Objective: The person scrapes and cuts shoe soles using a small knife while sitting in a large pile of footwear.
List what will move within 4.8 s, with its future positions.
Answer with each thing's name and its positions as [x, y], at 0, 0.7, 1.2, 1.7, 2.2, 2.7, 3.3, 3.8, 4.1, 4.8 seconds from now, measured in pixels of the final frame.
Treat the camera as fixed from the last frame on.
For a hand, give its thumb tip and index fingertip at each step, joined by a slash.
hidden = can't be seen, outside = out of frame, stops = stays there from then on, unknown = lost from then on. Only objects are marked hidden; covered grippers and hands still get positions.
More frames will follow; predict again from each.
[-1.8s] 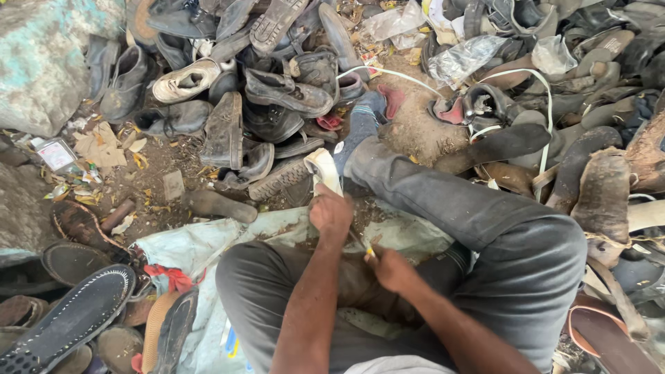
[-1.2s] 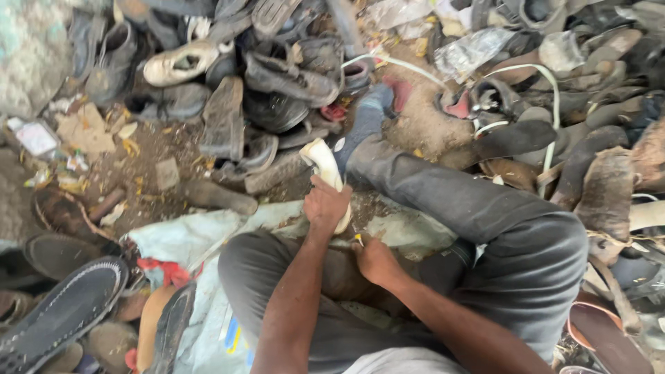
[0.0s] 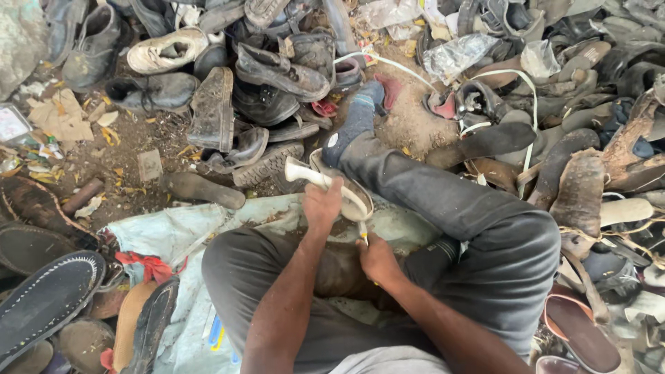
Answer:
small knife with yellow band: [364, 234] [361, 233] [369, 223] [335, 179] hidden hidden hidden hidden [382, 240] [370, 222]
white shoe upper with lining: [324, 185] [326, 188] [314, 199] [315, 198] [321, 201] [320, 203] [318, 206] [320, 215] [302, 222] [303, 196]
left hand: [340, 179]/[320, 189] [329, 183]/[331, 187] [312, 190]/[314, 193] [323, 193]/[322, 189] [325, 201]/[322, 188] [321, 203]/[315, 193] [322, 206]/[317, 195] [328, 221]/[313, 210] [313, 223]/[291, 209] [322, 193]/[307, 190]
right hand: [358, 241]/[363, 237] [359, 245]/[368, 230] [371, 238]/[373, 224] [349, 193]/[335, 174] [355, 199]/[342, 178] [367, 216]/[359, 198] [357, 210]/[352, 205] [373, 226]/[373, 225] [388, 250]/[380, 232] [380, 233]/[368, 225]

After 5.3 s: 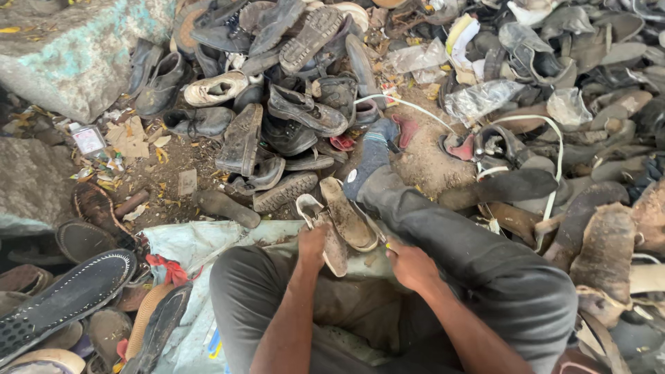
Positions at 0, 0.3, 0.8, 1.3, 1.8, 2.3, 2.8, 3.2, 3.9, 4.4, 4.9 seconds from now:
small knife with yellow band: [384, 241] [363, 267] [358, 260] [362, 261] [366, 263] [381, 243] [381, 240] [377, 232] [373, 236] [382, 238] [393, 224]
white shoe upper with lining: [322, 235] [321, 236] [321, 237] [320, 233] [319, 240] [294, 236] hidden hidden hidden hidden hidden
white rubber sole: [357, 223] [357, 223] [357, 223] [357, 223] [357, 223] [357, 223] [357, 223] [342, 210] outside hidden hidden
tan insole: [346, 214] [343, 213] [340, 212] [344, 213] [343, 226] [309, 223] hidden hidden hidden hidden hidden
dusty black shoe with thick sole: [240, 140] [240, 140] [240, 140] [240, 140] [240, 140] [240, 140] [240, 140] [240, 140] [240, 140] [245, 134] [328, 207]
left hand: [330, 223]/[329, 221] [333, 223]/[328, 219] [329, 221]/[329, 220] [325, 216]/[327, 217] [324, 229]/[329, 222] [310, 229]/[309, 220] [543, 224]/[536, 191] [351, 225]/[339, 228] [67, 280]/[36, 272] [255, 154]/[227, 143] [328, 249]/[302, 217]
right hand: [388, 252]/[388, 236] [368, 279]/[363, 258] [373, 277]/[361, 251] [381, 266]/[371, 240] [367, 276]/[362, 248] [385, 263]/[388, 241] [385, 255]/[386, 237] [381, 251]/[382, 232] [378, 255]/[381, 235] [386, 255]/[389, 237] [393, 244]/[400, 224]

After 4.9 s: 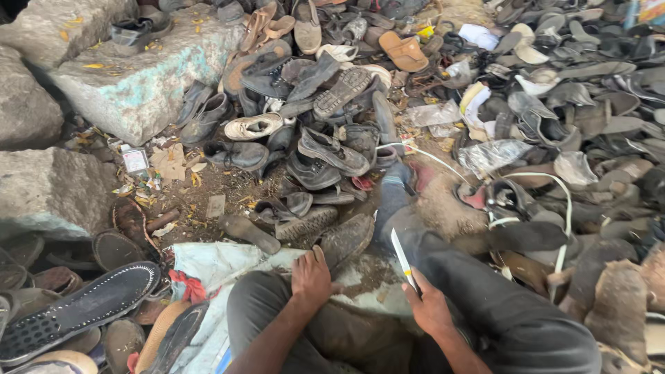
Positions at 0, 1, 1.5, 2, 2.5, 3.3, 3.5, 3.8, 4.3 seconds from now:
small knife with yellow band: [405, 266] [371, 270] [369, 278] [370, 283] [365, 287] [348, 295] [350, 305] [353, 320] [382, 318]
dusty black shoe with thick sole: [344, 242] [348, 248] [347, 255] [349, 253] [350, 253] [351, 254] [358, 256] [363, 256] [377, 262]
left hand: [339, 285]/[317, 251] [342, 261]/[344, 260] [347, 269]/[348, 268] [343, 269]/[343, 271] [346, 268]/[340, 266] [350, 267]/[343, 265] [353, 266]/[347, 264] [362, 269]/[356, 267] [388, 270]/[383, 271]
right hand: [405, 286]/[411, 267] [381, 286]/[382, 268] [388, 305]/[384, 274] [383, 309]/[381, 279] [376, 310]/[373, 287] [345, 300]/[346, 300] [349, 318]/[344, 319] [349, 334]/[353, 326] [376, 336]/[383, 321]

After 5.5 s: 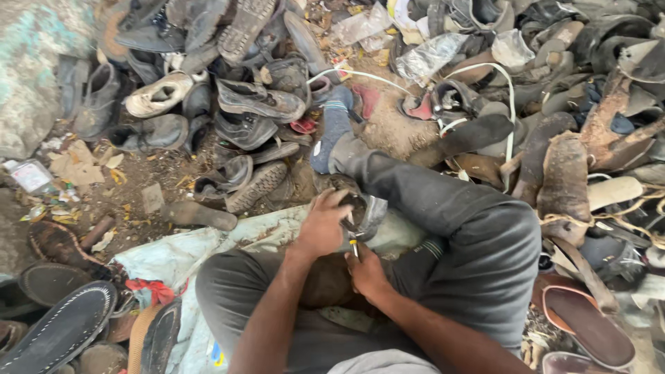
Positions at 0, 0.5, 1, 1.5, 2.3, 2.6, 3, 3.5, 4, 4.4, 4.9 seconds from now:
small knife with yellow band: [353, 242] [365, 230] [348, 210] [341, 244] [336, 214] [338, 240] [332, 262] [349, 238] [358, 252] [363, 233] [355, 238]
dusty black shoe with thick sole: [348, 206] [304, 226] [297, 216] [286, 217] [293, 209] [292, 206] [290, 207] [307, 201] [316, 211] stops
left hand: [344, 227]/[353, 213] [345, 216]/[344, 213] [334, 195]/[332, 192] [327, 193]/[323, 194] [319, 180]/[317, 190] [309, 182]/[308, 189] [305, 179]/[304, 184] [333, 204]/[294, 190] [332, 199]/[302, 192] stops
right hand: [348, 256]/[347, 249] [364, 239]/[364, 226] [348, 223]/[347, 215] [344, 253]/[345, 237] [339, 227]/[338, 215] [344, 254]/[341, 238] [336, 276]/[336, 265] [351, 251]/[354, 239] [364, 268]/[363, 259] [365, 244]/[368, 239] [359, 251]/[358, 239]

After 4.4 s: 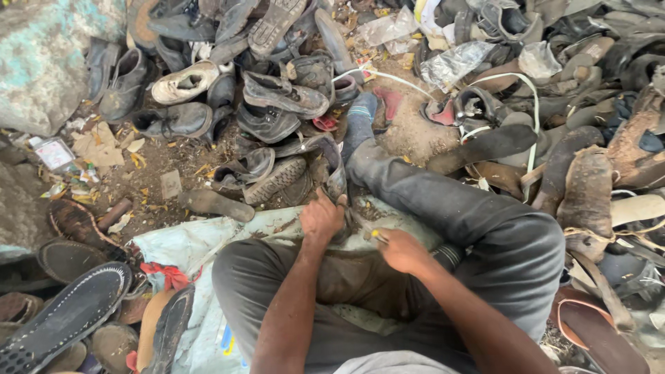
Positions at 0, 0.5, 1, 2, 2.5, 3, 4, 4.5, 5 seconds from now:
small knife with yellow band: [375, 235] [367, 238] [357, 249] [369, 259] [356, 259] [349, 188] [342, 187] [343, 197] [344, 216]
dusty black shoe with thick sole: [335, 208] [332, 206] [337, 213] [353, 210] stops
dark shoe upper with brown lining: [332, 175] [332, 176] [324, 177] [314, 194] [299, 196] [319, 221] [320, 223] [320, 227] [322, 235]
left hand: [345, 198]/[315, 189] [347, 199]/[318, 191] [342, 195]/[315, 195] [322, 207]/[320, 207] [335, 204]/[325, 182] [324, 202]/[311, 194] [332, 193]/[324, 194] [329, 195]/[324, 196] [318, 198]/[311, 197]
right hand: [376, 246]/[379, 241] [370, 252]/[369, 240] [355, 264]/[358, 252] [366, 276]/[370, 251] [373, 281]/[367, 251] [357, 211]/[364, 199] [349, 196]/[342, 187] [354, 208]/[349, 193] [358, 230]/[349, 217]

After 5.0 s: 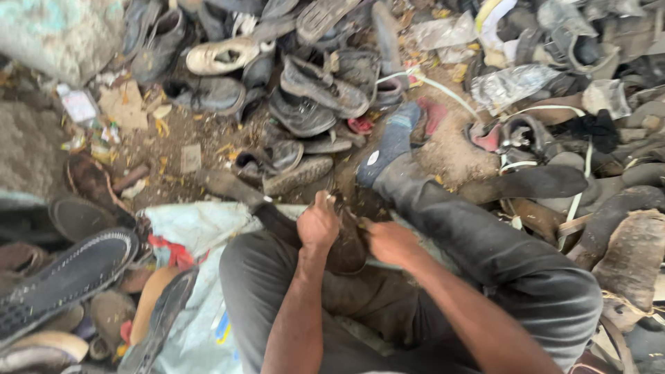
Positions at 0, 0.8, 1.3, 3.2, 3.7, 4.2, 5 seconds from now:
small knife with yellow band: [359, 221] [392, 266] [387, 231] [404, 214] [384, 217] [387, 218] [401, 215]
dusty black shoe with thick sole: [372, 213] [372, 213] [372, 213] [340, 209] hidden hidden hidden
dark shoe upper with brown lining: [332, 237] [318, 231] [321, 207] hidden hidden hidden hidden
worn grey low shoe: [269, 160] [269, 160] [269, 160] [269, 160] [269, 160] [260, 152] [345, 176]
left hand: [336, 198]/[329, 195] [293, 202]/[286, 201] [365, 203]/[338, 171] [321, 221]/[324, 220] [108, 224]/[118, 208] [264, 166]/[257, 164] [359, 197]/[361, 186]
right hand: [370, 238]/[363, 223] [408, 282]/[400, 259] [391, 245]/[389, 227] [406, 236]/[412, 218] [390, 237]/[392, 219] [392, 239]/[397, 219] [404, 238]/[409, 220]

